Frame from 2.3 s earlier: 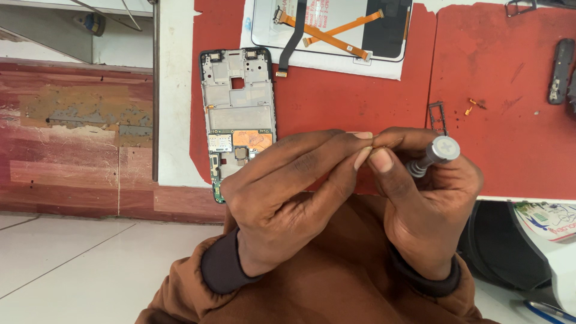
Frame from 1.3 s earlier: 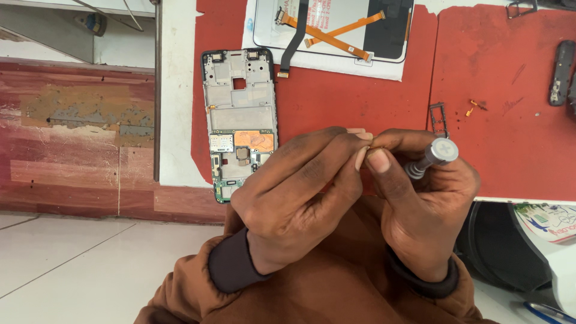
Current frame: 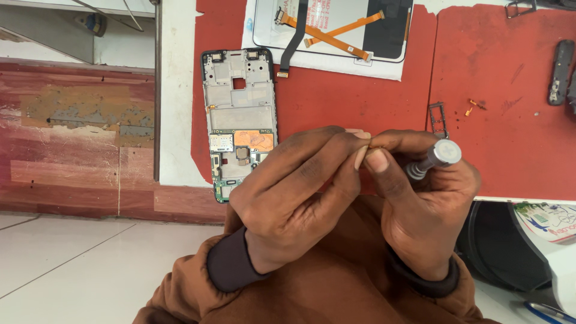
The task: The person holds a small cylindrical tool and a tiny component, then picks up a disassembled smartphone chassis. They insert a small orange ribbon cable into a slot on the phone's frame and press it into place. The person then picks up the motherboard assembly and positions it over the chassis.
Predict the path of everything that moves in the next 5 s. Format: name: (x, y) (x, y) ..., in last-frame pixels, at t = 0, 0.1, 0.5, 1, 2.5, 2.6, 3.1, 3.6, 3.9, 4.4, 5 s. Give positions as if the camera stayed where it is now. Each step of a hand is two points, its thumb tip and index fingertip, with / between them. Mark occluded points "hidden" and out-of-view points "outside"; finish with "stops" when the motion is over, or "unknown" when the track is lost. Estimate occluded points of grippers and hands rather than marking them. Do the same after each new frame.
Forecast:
silver precision screwdriver: (432, 161) (433, 162) (430, 159) (463, 157) (417, 168) (419, 169) (542, 156) (543, 78) (522, 95) stops
small orange ribbon cable: (370, 147) (370, 146) (370, 146) (398, 146) (379, 177) (383, 182) (379, 174) (352, 143) (359, 159) (369, 163) (384, 150)
left hand: (356, 148)/(353, 131) (355, 148)/(353, 131) (354, 146)/(351, 131) (314, 187)/(330, 176) (351, 170)/(356, 149) (353, 178)/(359, 156) (352, 171)/(342, 150) (320, 147)/(315, 133) (324, 161)/(334, 140) (332, 167)/(347, 157) (322, 148)/(314, 125)
right hand: (375, 154)/(377, 152) (376, 154)/(377, 153) (381, 154)/(381, 149) (413, 152)/(412, 143) (383, 200)/(389, 165) (385, 204)/(392, 163) (485, 146)/(494, 127) (542, 87)/(574, 58) (497, 103)/(517, 87) (389, 149)/(408, 125) (411, 136)/(416, 134)

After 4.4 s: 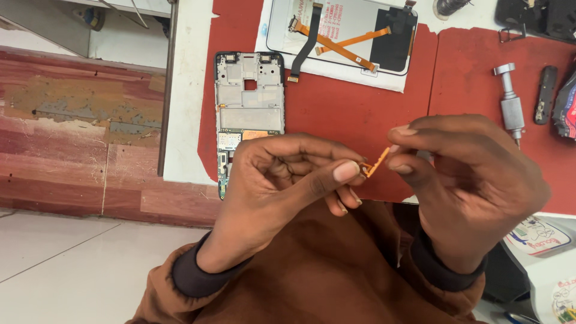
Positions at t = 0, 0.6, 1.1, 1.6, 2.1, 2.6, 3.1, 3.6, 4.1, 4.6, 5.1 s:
small orange ribbon cable: (376, 165) (389, 153) (376, 155) (364, 157) (349, 147) (366, 155) (365, 154) (361, 141) (346, 146) (345, 138) (343, 143)
smartphone chassis with motherboard: (250, 121) (250, 121) (270, 121) (271, 129) (324, 126) (329, 122) (331, 117) (334, 115) (338, 118) (330, 119) (326, 121)
left hand: (342, 167)/(354, 159) (334, 148)/(328, 127) (294, 132)/(261, 63) (304, 151)/(242, 38) (292, 133)/(283, 64) (366, 168)/(327, 126) (350, 165)/(344, 139) (340, 143)/(334, 144) (330, 148)/(320, 150) (330, 144)/(320, 149) (328, 148)/(321, 151)
right hand: (396, 152)/(413, 131) (416, 141)/(419, 140) (393, 146)/(389, 143) (379, 164)/(365, 165) (372, 162)/(365, 160) (388, 168)/(383, 173) (382, 171)/(385, 170) (403, 163)/(389, 148) (389, 156)/(390, 140) (378, 164)/(374, 154) (365, 169)/(372, 148)

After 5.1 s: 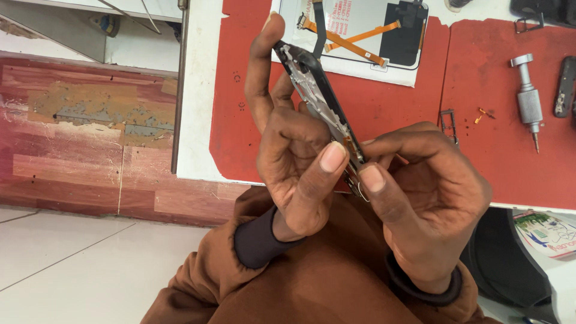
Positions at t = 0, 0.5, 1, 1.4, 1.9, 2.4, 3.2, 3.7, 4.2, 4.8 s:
small orange ribbon cable: (348, 141) (349, 143) (348, 151) (347, 157) (345, 167) (346, 155) hidden hidden hidden (366, 154)
smartphone chassis with motherboard: (330, 119) (329, 119) (328, 123) (325, 124) (326, 126) (329, 120) (319, 121) (356, 104) (384, 114) (389, 105)
left hand: (333, 147)/(326, 149) (334, 150)/(331, 152) (343, 153)/(335, 155) (342, 160)/(333, 158) (336, 168)/(332, 151) (349, 150)/(296, 112) (328, 127)/(264, 94) (355, 90)/(274, 50) (340, 114)/(321, 96) (324, 100)/(319, 94)
right hand: (372, 167)/(378, 147) (365, 167)/(377, 148) (368, 172)/(378, 154) (370, 170)/(376, 157) (374, 178)/(377, 155) (380, 166)/(375, 133) (341, 158)/(369, 126) (384, 146)/(411, 105) (432, 133)/(454, 81) (379, 169)/(388, 162)

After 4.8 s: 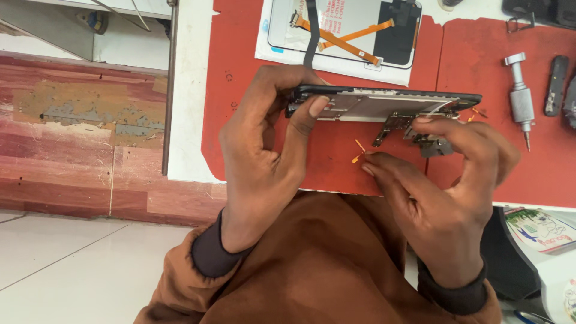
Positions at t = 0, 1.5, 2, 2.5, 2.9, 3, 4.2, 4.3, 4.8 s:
small orange ribbon cable: (361, 152) (355, 159) (357, 169) (364, 186) (375, 153) (368, 151) (357, 147) stops
smartphone chassis with motherboard: (383, 103) (382, 118) (380, 127) (378, 131) (373, 133) (371, 133) (366, 131) stops
left hand: (320, 98)/(315, 93) (342, 170)/(341, 162) (348, 188)/(343, 178) (342, 195)/(341, 184) (348, 192)/(346, 178) (346, 187)/(348, 176) (323, 155)/(341, 143) (321, 154)/(342, 143) (323, 152)/(345, 140)
right hand: (374, 167)/(382, 159) (356, 173)/(374, 162) (361, 179)/(379, 155) (359, 177)/(372, 159) (388, 148)/(405, 137) (385, 147)/(401, 137) (375, 147)/(389, 135) stops

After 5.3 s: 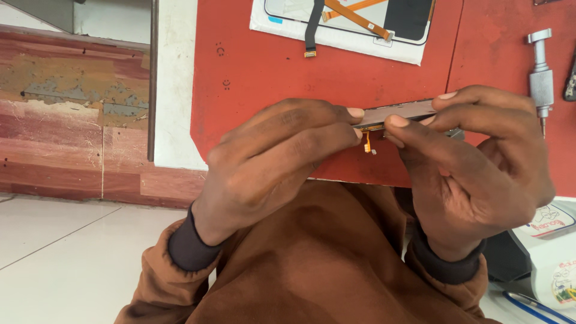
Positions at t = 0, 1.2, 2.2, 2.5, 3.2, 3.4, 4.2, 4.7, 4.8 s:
small orange ribbon cable: (369, 134) (376, 130) (379, 125) (379, 127) (373, 133) (369, 137) (379, 134) (384, 135) (386, 135)
left hand: (325, 135)/(352, 125) (345, 145)/(362, 134) (333, 131)/(358, 134) (330, 142)/(357, 133) (361, 152)/(387, 123) (357, 153)/(383, 128) (371, 145)/(393, 123) (371, 150)/(390, 132) (370, 149)/(391, 131)
right hand: (392, 132)/(403, 125) (386, 137)/(392, 138) (384, 123)/(406, 127) (375, 130)/(401, 129) (384, 130)/(396, 132) (383, 131)/(395, 133) (380, 133)/(388, 140) (377, 130)/(387, 137) (375, 136)/(390, 138)

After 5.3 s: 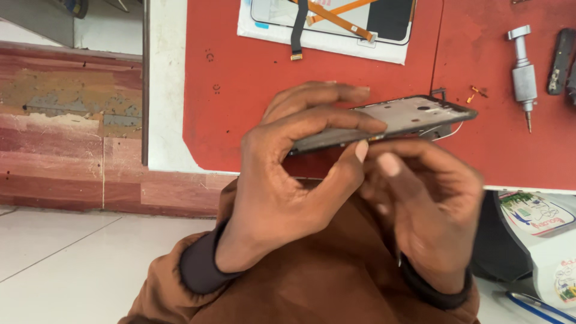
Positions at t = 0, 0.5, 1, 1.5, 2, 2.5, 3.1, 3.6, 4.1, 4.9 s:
small orange ribbon cable: (373, 139) (367, 148) stops
smartphone chassis with motherboard: (385, 121) (388, 104) stops
left hand: (355, 154)/(372, 132) (357, 148)/(371, 123) (356, 148)/(369, 122) (355, 149)/(366, 125) stops
right hand: (394, 160)/(384, 155) (390, 140)/(379, 134) (389, 142)/(381, 142) (388, 141)/(381, 144) (390, 140)/(383, 145) (396, 136)/(384, 146) (393, 136)/(383, 147) (391, 136)/(383, 145) (391, 138)/(383, 146) (388, 137)/(380, 149)

